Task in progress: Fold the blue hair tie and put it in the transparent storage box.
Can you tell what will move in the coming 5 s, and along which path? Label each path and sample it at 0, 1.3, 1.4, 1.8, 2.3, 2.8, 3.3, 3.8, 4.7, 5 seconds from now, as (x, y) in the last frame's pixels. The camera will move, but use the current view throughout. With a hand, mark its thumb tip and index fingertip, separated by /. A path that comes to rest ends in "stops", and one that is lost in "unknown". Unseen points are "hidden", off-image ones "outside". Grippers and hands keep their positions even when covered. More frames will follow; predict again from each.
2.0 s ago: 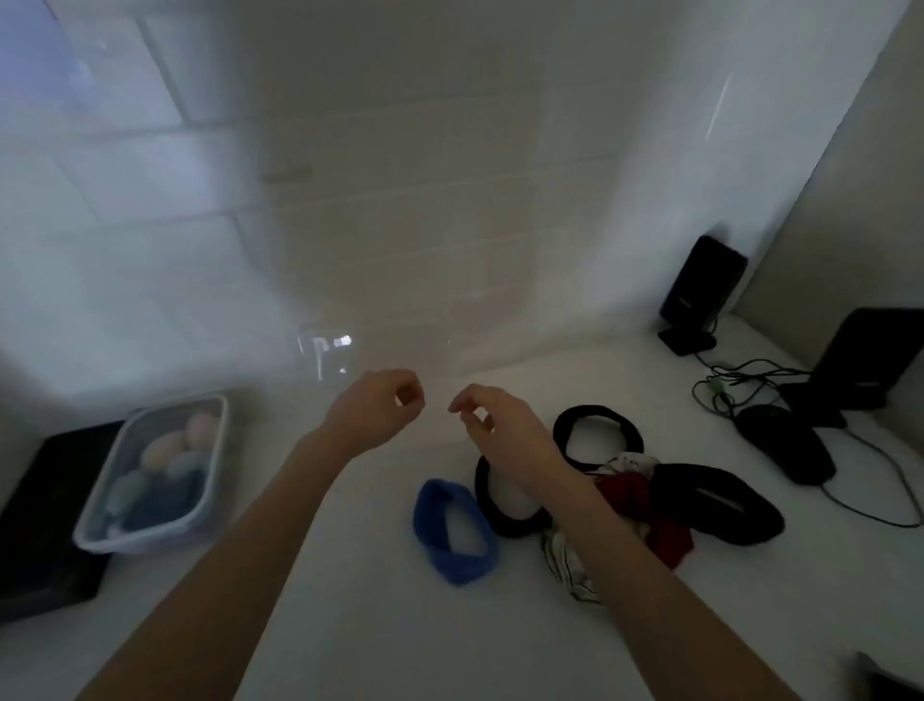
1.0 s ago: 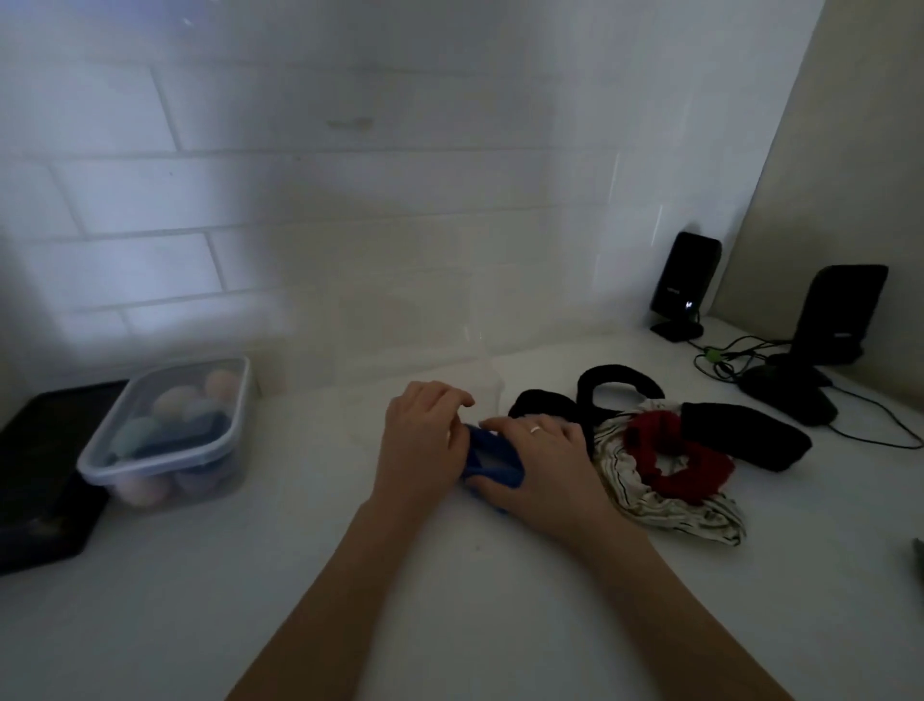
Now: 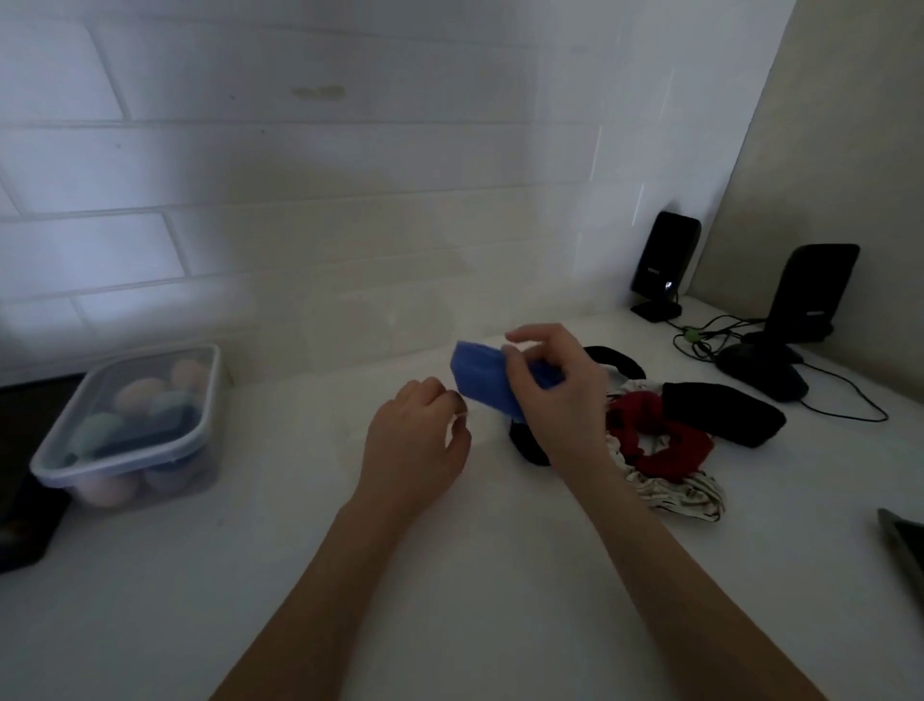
blue hair tie: (495, 379) (440, 359) (427, 359) (420, 342) (395, 342) (417, 350) (379, 400) (362, 448) stops
left hand: (455, 424)/(454, 423) (429, 361)/(440, 358) (411, 347)/(422, 348) (429, 342)/(415, 333) (398, 323)/(392, 334) (407, 349)/(408, 330) (334, 378)/(375, 381) (323, 388)/(363, 393) (347, 383)/(378, 394) (385, 378)/(412, 387)
right hand: (512, 349)/(512, 337) (445, 342)/(440, 321) (434, 360)/(421, 324) (418, 335)/(437, 300) (396, 388)/(401, 381) (424, 350)/(420, 325) (378, 393)/(374, 374) (367, 444)/(391, 411) (386, 400)/(390, 406) (464, 360)/(464, 365)

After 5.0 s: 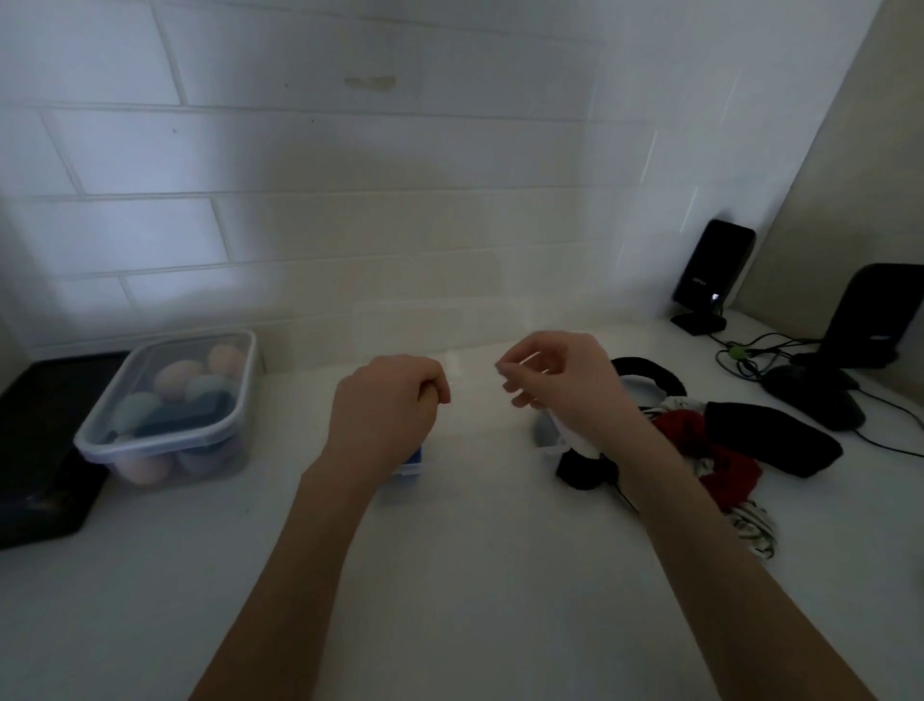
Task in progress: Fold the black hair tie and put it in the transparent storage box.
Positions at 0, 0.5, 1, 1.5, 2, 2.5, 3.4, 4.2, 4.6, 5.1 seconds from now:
black hair tie: (583, 463) (605, 445) (619, 373) (584, 338) (577, 367) (578, 361) (571, 349) (552, 358) (533, 354) (517, 357)
left hand: (421, 378)/(447, 390) (533, 393)/(557, 400) (526, 404)/(553, 383) (585, 414)/(506, 283) (562, 368)/(551, 337) (560, 361)/(570, 348) (537, 348)/(571, 378) (521, 338)/(563, 353) (477, 307)/(545, 327) (501, 337)/(522, 331)
right hand: (502, 366)/(502, 371) (587, 452)/(563, 456) (579, 351)/(582, 361) (559, 323)/(545, 329) (551, 343)/(559, 307) (552, 319)/(551, 309) (546, 337)/(530, 308) (559, 349)/(514, 329) (548, 368)/(492, 340) (497, 386)/(496, 336)

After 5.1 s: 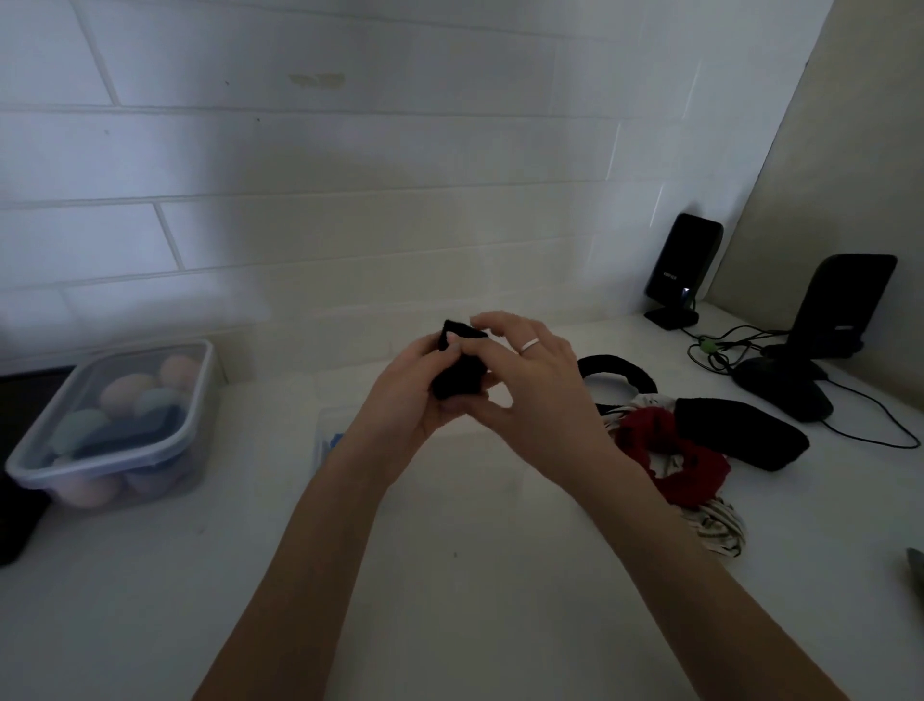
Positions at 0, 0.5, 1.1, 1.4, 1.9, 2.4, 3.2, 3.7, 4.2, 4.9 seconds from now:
black hair tie: (459, 364) (402, 435) (391, 457) (388, 457) (387, 459) (385, 471) (466, 458) stops
black hair tie: (741, 432) (741, 432) (741, 432) (741, 432) (741, 432) (741, 432) (741, 432) (714, 420) (715, 377) (575, 409)
left hand: (456, 342)/(479, 334) (363, 362)/(385, 372) (374, 386)/(388, 398) (381, 394)/(393, 406) (386, 407)/(393, 419) (384, 415)/(398, 419) (514, 388)/(528, 389) (636, 444)/(630, 458) (636, 420)/(636, 390) (583, 390)/(602, 376)
right hand: (453, 392)/(452, 340) (406, 443)/(398, 415) (388, 445)/(396, 451) (397, 470)/(406, 444) (404, 463)/(399, 447) (383, 459)/(398, 453) (612, 390)/(603, 389) (717, 426)/(712, 399) (701, 368)/(706, 357) (566, 348)/(569, 294)

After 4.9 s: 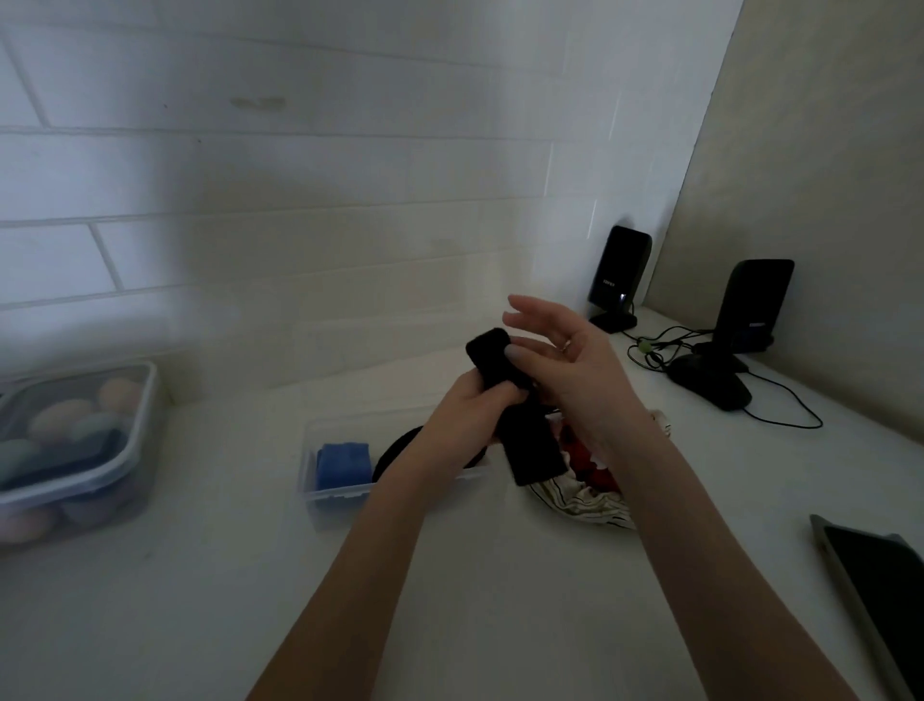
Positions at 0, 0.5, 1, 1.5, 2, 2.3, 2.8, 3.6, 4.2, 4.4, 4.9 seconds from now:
black hair tie: (404, 454) (404, 454) (404, 454) (404, 454) (430, 458) (436, 460) (425, 473) (435, 461) (386, 429) stops
black hair tie: (515, 406) (501, 380) (485, 381) (477, 378) (500, 382) (490, 398) (477, 406) (483, 404) (454, 407) (470, 397) (460, 380)
left hand: (524, 389)/(542, 375) (509, 360)/(517, 386) (482, 363)/(503, 367) (474, 369)/(496, 362) (458, 431)/(442, 411) (458, 447)/(425, 425) (474, 442)/(446, 416) (468, 475)/(460, 445) (409, 414)/(408, 391) (407, 387)/(414, 370) (417, 395)/(426, 400)
right hand: (507, 351)/(507, 301) (524, 338)/(530, 331) (501, 394)/(505, 379) (474, 382)/(494, 372) (488, 385)/(492, 358) (478, 401)/(478, 372) (467, 413)/(468, 389) (473, 406)/(478, 387) (438, 425)/(430, 377) (457, 403)/(449, 374) (405, 381)/(404, 352)

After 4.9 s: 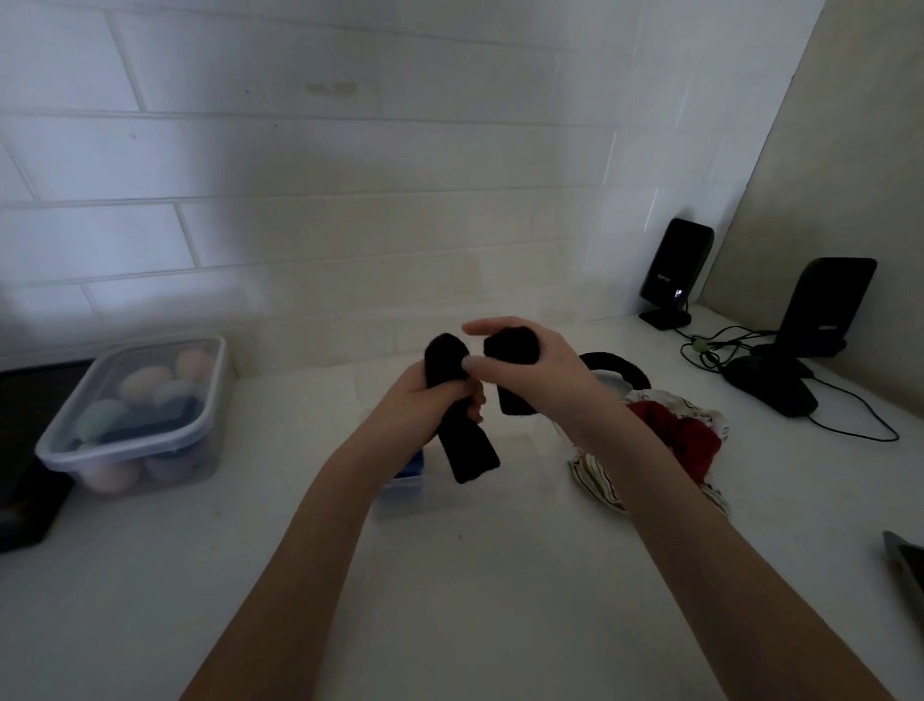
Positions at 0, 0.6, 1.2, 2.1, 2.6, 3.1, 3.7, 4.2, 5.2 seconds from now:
black hair tie: (458, 409) (466, 382) (451, 390) (429, 456) (454, 461) (453, 454) (444, 473) (442, 461) (451, 475)
black hair tie: (514, 367) (523, 334) (507, 409) (458, 437) (477, 415) (494, 405) (498, 452) (486, 457) (489, 465)
left hand: (472, 379)/(482, 385) (482, 373)/(500, 378) (442, 359)/(472, 358) (405, 444)/(432, 427) (448, 460)/(448, 466) (479, 473)/(481, 447) (462, 449)/(459, 448) (445, 455)/(471, 433) (434, 460)/(445, 451)
right hand: (464, 365)/(463, 337) (469, 324)/(480, 317) (482, 410)/(454, 383) (436, 445)/(437, 435) (439, 416)/(464, 385) (477, 394)/(491, 374) (486, 435)/(512, 425) (489, 440)/(505, 431) (481, 439)/(490, 434)

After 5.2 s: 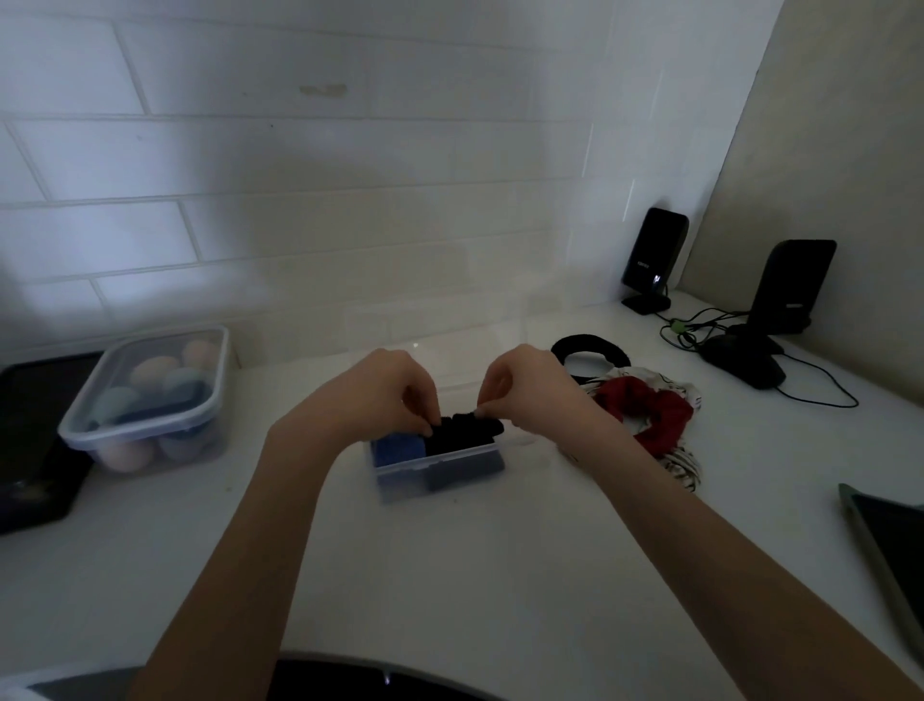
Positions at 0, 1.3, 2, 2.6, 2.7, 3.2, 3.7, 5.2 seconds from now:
black hair tie: (445, 441) (441, 441) (438, 440) (436, 440) (433, 445) (425, 444) (422, 434) (424, 444)
black hair tie: (481, 437) (472, 421) (474, 433) (473, 433) (470, 444) (469, 451) (453, 407) (459, 433)
left hand: (429, 432)/(439, 424) (431, 435)/(437, 405) (433, 434)/(437, 408) (428, 439)/(426, 417) (422, 443)/(421, 425) (417, 434)/(410, 419) (436, 433)/(427, 401) (424, 438)/(432, 415)
right hand: (473, 414)/(480, 409) (474, 430)/(476, 408) (473, 439)/(462, 407) (435, 403)/(431, 394) (434, 430)/(424, 411) (425, 428)/(423, 413) (430, 408)/(429, 367) (438, 440)/(426, 430)

